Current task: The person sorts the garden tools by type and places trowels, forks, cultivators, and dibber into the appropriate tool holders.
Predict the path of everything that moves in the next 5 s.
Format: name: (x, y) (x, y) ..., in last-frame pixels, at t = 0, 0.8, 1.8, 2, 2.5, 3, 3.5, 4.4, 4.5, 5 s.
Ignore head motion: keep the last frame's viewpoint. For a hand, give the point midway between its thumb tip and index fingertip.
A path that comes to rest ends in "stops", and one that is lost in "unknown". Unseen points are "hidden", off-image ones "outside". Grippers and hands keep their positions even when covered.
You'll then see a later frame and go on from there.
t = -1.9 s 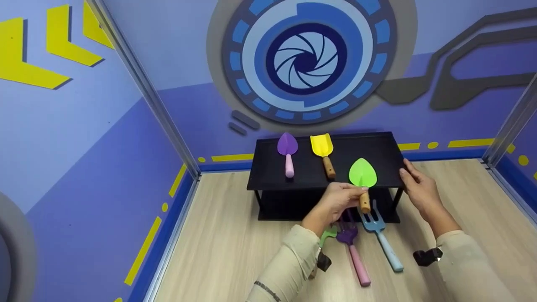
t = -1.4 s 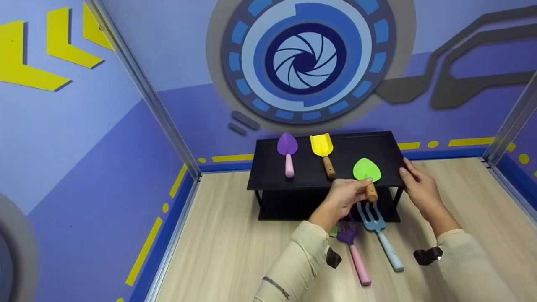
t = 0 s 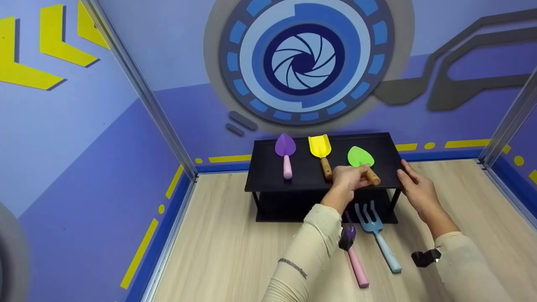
left hand: (370, 170) (375, 168) (372, 169) (372, 168) (368, 167) (371, 167) (365, 174) (337, 216) (331, 217) (302, 217)

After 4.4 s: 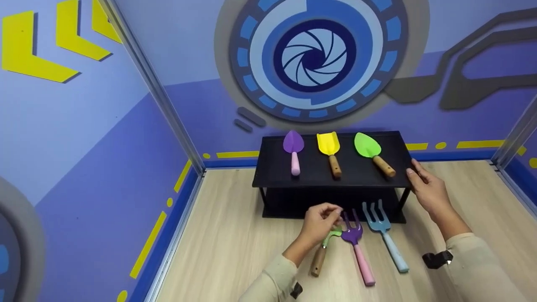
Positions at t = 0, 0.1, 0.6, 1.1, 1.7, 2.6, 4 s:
left hand: (345, 214) (338, 214) (309, 213) (271, 206) (256, 181) (265, 178) (264, 178)
right hand: (413, 166) (413, 166) (417, 169) (442, 186) (437, 215) (408, 243) (398, 259)

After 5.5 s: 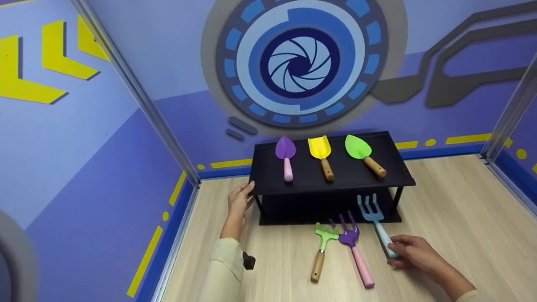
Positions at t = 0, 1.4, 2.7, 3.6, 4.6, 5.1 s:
light blue garden fork: (378, 225) (373, 219) (370, 210) (365, 203) (363, 198) (363, 197)
right hand: (390, 245) (388, 242) (382, 237) (374, 228) (372, 223) (370, 224)

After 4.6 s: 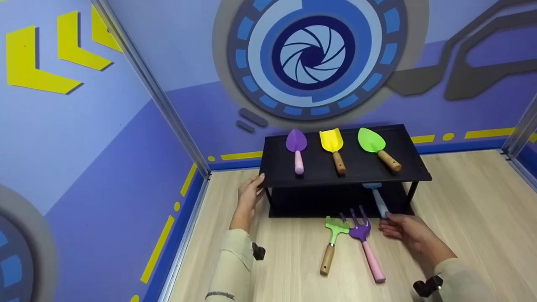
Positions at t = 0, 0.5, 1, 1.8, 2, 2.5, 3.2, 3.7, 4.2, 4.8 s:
right hand: (384, 218) (382, 219) (384, 218) (390, 218) (395, 217) (392, 225) (375, 247) (376, 262) (376, 266) (379, 257)

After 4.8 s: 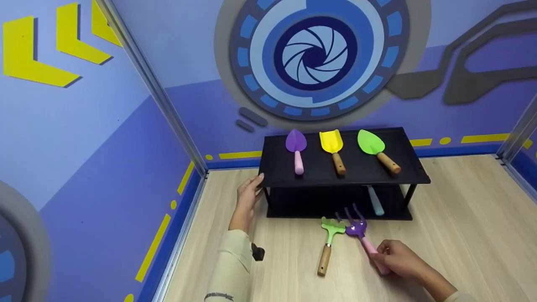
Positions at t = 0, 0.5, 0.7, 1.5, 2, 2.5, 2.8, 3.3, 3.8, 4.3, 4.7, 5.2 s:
purple garden fork with pink handle: (362, 239) (358, 229) (357, 227) (353, 221) (351, 215) (350, 215) (350, 214) (349, 213) stops
right hand: (376, 259) (371, 249) (370, 248) (366, 241) (363, 239) (362, 240) (361, 240) stops

